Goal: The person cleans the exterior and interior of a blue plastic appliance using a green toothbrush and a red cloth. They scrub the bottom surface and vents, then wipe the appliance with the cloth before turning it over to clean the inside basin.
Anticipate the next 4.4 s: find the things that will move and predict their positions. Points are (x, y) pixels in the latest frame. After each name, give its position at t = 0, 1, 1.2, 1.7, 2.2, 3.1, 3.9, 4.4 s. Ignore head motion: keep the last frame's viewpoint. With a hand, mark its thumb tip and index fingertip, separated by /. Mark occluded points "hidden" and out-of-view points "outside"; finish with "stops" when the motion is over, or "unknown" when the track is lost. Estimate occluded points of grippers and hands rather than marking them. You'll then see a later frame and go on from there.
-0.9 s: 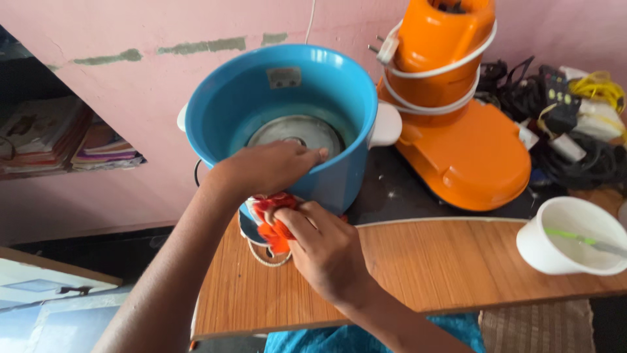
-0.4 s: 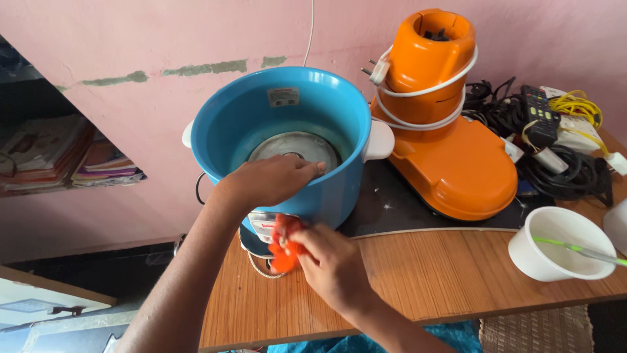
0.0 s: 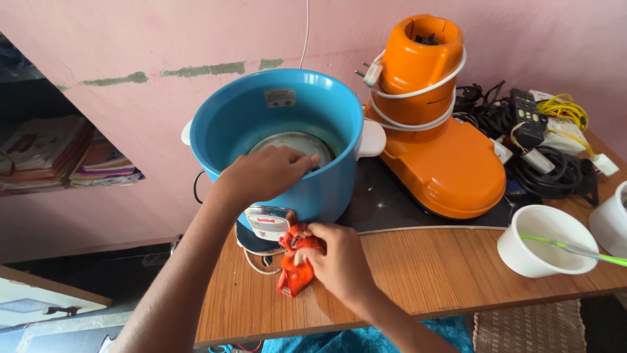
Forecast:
red cloth: (298, 259) (290, 246) (304, 269) (413, 137) (361, 108) (356, 162) (323, 211) (360, 185)
left hand: (315, 160)/(308, 167) (251, 227)/(260, 218) (278, 238)/(279, 222) (339, 188)/(313, 168) (340, 176)/(312, 192) (340, 171)/(313, 183) (333, 175)/(295, 195) (331, 173)/(294, 196)
right hand: (303, 247)/(304, 232) (384, 220)/(372, 189) (326, 284)/(322, 256) (438, 127)/(440, 103) (369, 124)/(365, 117) (374, 175)/(367, 166) (320, 221)/(329, 212) (360, 179)/(359, 171)

